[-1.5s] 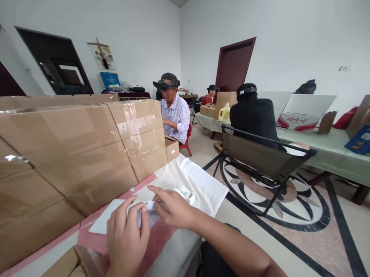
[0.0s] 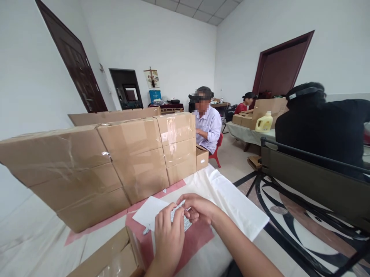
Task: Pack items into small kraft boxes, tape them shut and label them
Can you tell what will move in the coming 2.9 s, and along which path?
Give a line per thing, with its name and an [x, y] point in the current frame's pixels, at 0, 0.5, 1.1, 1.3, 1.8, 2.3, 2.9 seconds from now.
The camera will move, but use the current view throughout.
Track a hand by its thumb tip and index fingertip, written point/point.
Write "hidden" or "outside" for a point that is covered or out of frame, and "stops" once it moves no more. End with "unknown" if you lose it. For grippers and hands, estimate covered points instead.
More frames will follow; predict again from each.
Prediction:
small white label sticker: [182, 205] [183, 198] [138, 260] [130, 272] [125, 276] stops
left hand: [178, 213]/[182, 211] [168, 244]/[171, 241] outside/[99, 263] outside/[94, 269] outside/[95, 269] outside/[95, 268] outside/[95, 268]
right hand: [185, 210]/[178, 205] [182, 205]/[179, 194] [142, 259]/[134, 243] [132, 273]/[128, 241] [122, 274]/[127, 240] [120, 275]/[127, 250] outside/[134, 252]

